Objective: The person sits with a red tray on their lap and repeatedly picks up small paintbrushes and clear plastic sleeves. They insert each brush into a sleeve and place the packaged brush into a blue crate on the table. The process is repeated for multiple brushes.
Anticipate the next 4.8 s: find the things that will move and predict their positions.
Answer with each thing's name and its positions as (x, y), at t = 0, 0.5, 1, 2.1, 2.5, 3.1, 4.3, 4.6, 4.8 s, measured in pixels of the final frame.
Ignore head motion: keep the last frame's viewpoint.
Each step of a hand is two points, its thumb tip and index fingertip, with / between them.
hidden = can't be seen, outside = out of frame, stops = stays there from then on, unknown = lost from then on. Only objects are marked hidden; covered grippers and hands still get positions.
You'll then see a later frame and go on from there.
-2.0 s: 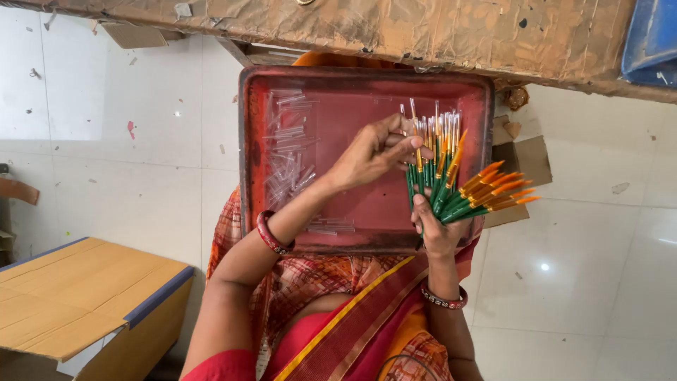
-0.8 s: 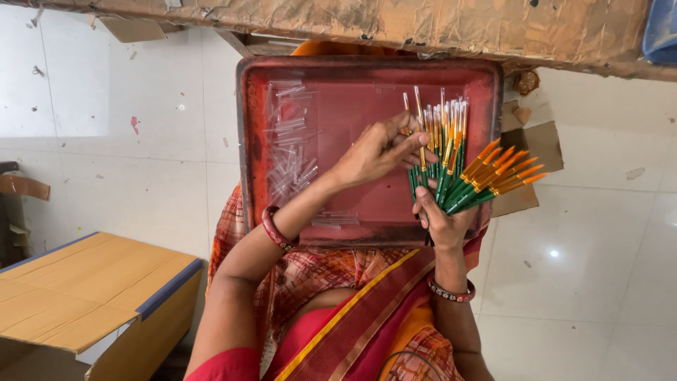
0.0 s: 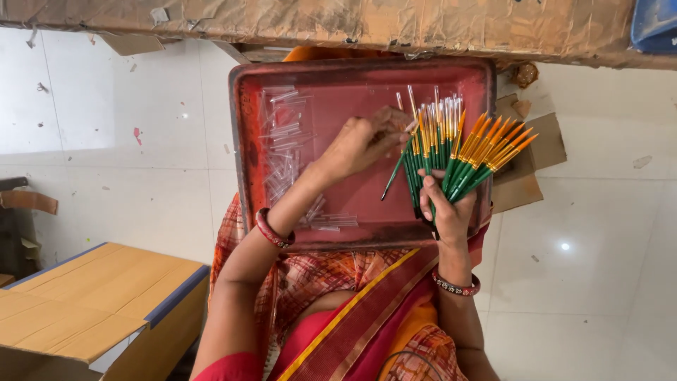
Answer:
bunch of uncapped green paintbrushes: (471, 169) (466, 180) (453, 154) (424, 156) (453, 163) (458, 180) (462, 187) (426, 168) (442, 160)
handful of clear plastic sleeves: hidden hidden hidden hidden (348, 112) (378, 99) (390, 103) (390, 125) (392, 125)
left hand: (401, 136)/(408, 120) (406, 130)/(414, 134) (311, 127)/(308, 91) (299, 113)/(300, 112) (354, 122)/(346, 114) (374, 102)/(390, 101) (388, 107)/(407, 100) (400, 127)/(406, 119) (387, 130)/(380, 113)
right hand: (432, 177)/(427, 173) (419, 189)/(424, 182) (435, 157)/(448, 155) (407, 173)/(409, 168) (422, 171)/(414, 172) (412, 189)/(415, 187) (415, 191)/(423, 188) (413, 173)/(423, 172) (430, 165)/(438, 164)

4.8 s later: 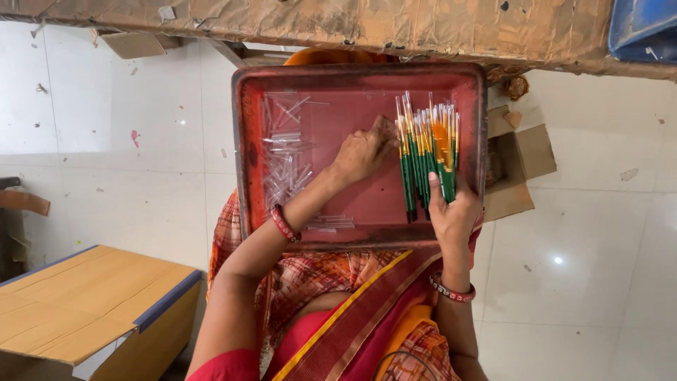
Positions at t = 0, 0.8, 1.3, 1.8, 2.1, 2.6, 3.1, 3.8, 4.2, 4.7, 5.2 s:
bunch of uncapped green paintbrushes: (445, 169) (453, 188) (456, 181) (451, 188) (435, 175) (448, 174) (449, 173) (464, 169) (435, 182) (445, 187) (464, 176)
handful of clear plastic sleeves: hidden hidden hidden hidden hidden hidden hidden hidden (380, 124) (406, 144) (404, 138)
left hand: (393, 140)/(386, 124) (413, 139)/(416, 139) (401, 145)/(410, 134) (395, 129)/(409, 130) (401, 145)/(392, 141) (297, 108)/(299, 102) (285, 122)/(272, 112) (296, 126)/(297, 126) (378, 120)/(387, 123) (405, 149)/(415, 143) (401, 138)/(411, 133)
right hand: (433, 174)/(441, 173) (421, 192)/(422, 186) (430, 184)/(425, 176) (415, 198)/(414, 190) (426, 181)/(436, 181) (428, 180)/(431, 170) (428, 177)/(428, 170) (441, 173)/(429, 168) (400, 197)/(398, 195) (416, 193)/(411, 191) (440, 182)/(431, 179)

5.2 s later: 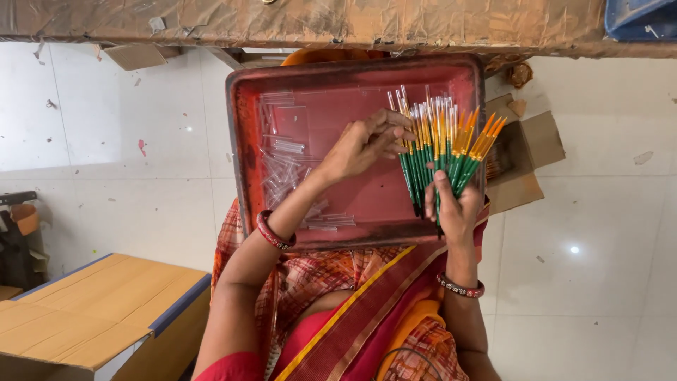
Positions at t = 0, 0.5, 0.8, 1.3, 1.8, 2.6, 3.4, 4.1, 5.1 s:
bunch of uncapped green paintbrushes: (463, 164) (454, 180) (442, 169) (457, 178) (454, 177) (449, 179) (455, 165) (450, 162) (438, 185)
handful of clear plastic sleeves: (400, 129) (399, 117) (400, 130) (405, 120) (410, 131) (403, 111) hidden hidden hidden
left hand: (397, 129)/(406, 124) (395, 115)/(408, 112) (402, 138)/(408, 118) (403, 118)/(416, 114) (415, 134)/(420, 136) (397, 112)/(413, 107) (293, 104)/(291, 106) (287, 116)/(287, 118) (370, 109)/(386, 104)
right hand: (439, 172)/(430, 169) (421, 190)/(422, 186) (427, 168)/(436, 175) (427, 187)/(422, 186) (425, 182)/(420, 178) (420, 194)/(417, 186) (439, 166)/(451, 152) (438, 174)/(426, 163) (413, 195)/(402, 193)

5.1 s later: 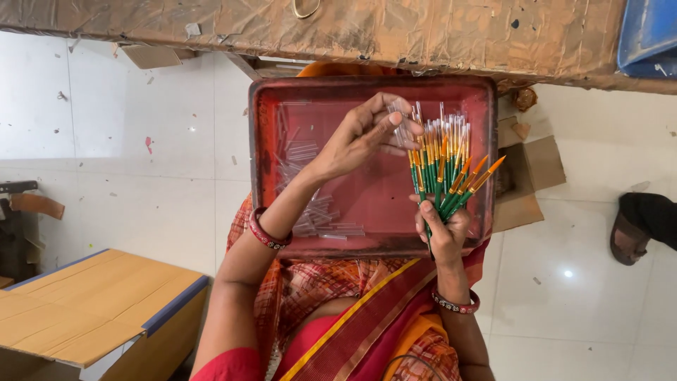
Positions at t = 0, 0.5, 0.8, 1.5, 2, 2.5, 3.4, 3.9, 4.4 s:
bunch of uncapped green paintbrushes: (453, 195) (455, 180) (472, 180) (448, 195) (451, 185) (452, 195) (441, 176) (432, 175) (430, 190)
handful of clear plastic sleeves: (402, 122) (409, 144) (415, 139) (419, 141) (413, 143) (419, 142) hidden hidden hidden
left hand: (394, 115)/(409, 112) (411, 152)/(411, 133) (413, 139)/(421, 136) (422, 146)/(422, 146) (416, 146)/(424, 140) (420, 144)/(428, 154) (297, 122)/(298, 115) (313, 121)/(307, 119) (393, 126)/(411, 123)
right hand: (426, 203)/(416, 201) (443, 179)/(446, 177) (457, 184)/(441, 178) (427, 192)/(419, 186) (440, 191)/(429, 182) (428, 197)/(419, 188) (437, 181)/(429, 171) (431, 185)/(419, 174) (418, 201)/(408, 196)

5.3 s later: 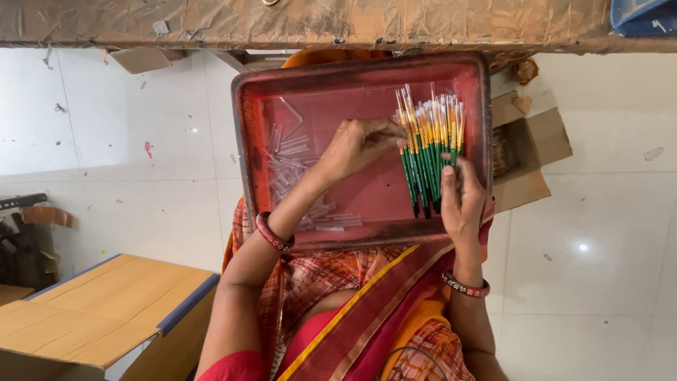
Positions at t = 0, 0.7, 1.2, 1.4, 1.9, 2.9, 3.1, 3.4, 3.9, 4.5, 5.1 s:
bunch of uncapped green paintbrushes: (453, 159) (424, 171) hidden hidden hidden hidden hidden hidden hidden hidden hidden
bunch of sleeved green paintbrushes: (428, 151) (428, 151) (437, 147) (432, 147) (423, 136) (423, 131) (386, 89) (428, 98) hidden outside outside
left hand: (401, 144)/(403, 136) (418, 141)/(414, 143) (414, 146)/(412, 127) (404, 151)/(404, 134) (402, 169)/(397, 158) (432, 144)/(422, 98) (411, 98)/(401, 62) (443, 123)/(469, 68) (463, 250)/(483, 218) (463, 240)/(465, 231) unknown
right hand: (448, 167)/(442, 158) (422, 182)/(416, 172) (408, 178)/(460, 134) (419, 176)/(469, 124) (427, 162)/(439, 132) (387, 148)/(402, 128) (382, 144)/(402, 111) (384, 193)/(388, 191) unknown

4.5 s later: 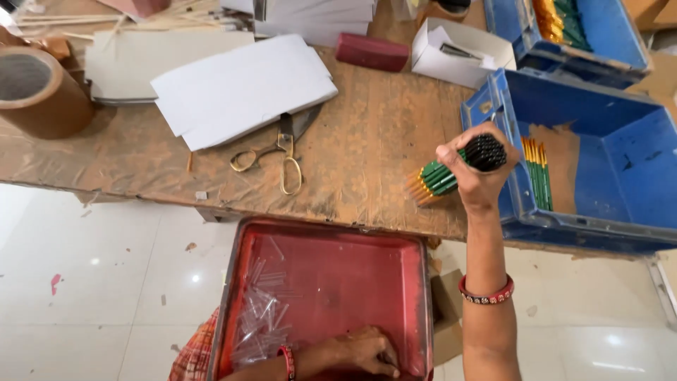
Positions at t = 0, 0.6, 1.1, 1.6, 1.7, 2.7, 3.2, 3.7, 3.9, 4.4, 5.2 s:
bunch of sleeved green paintbrushes: (450, 173) (466, 164) (582, 188) (521, 174) (583, 183) (397, 218) (425, 156) (423, 152) (422, 151) (417, 150) (415, 147)
right hand: (443, 144)/(462, 145) (477, 138)/(498, 138) (560, 171)/(611, 160) (505, 154)/(535, 153) (546, 158)/(591, 156) (354, 294)/(375, 296) (390, 191)/(397, 175) (385, 178)/(400, 153) (383, 177)/(402, 149) (379, 177)/(394, 153) (383, 174)/(403, 149)

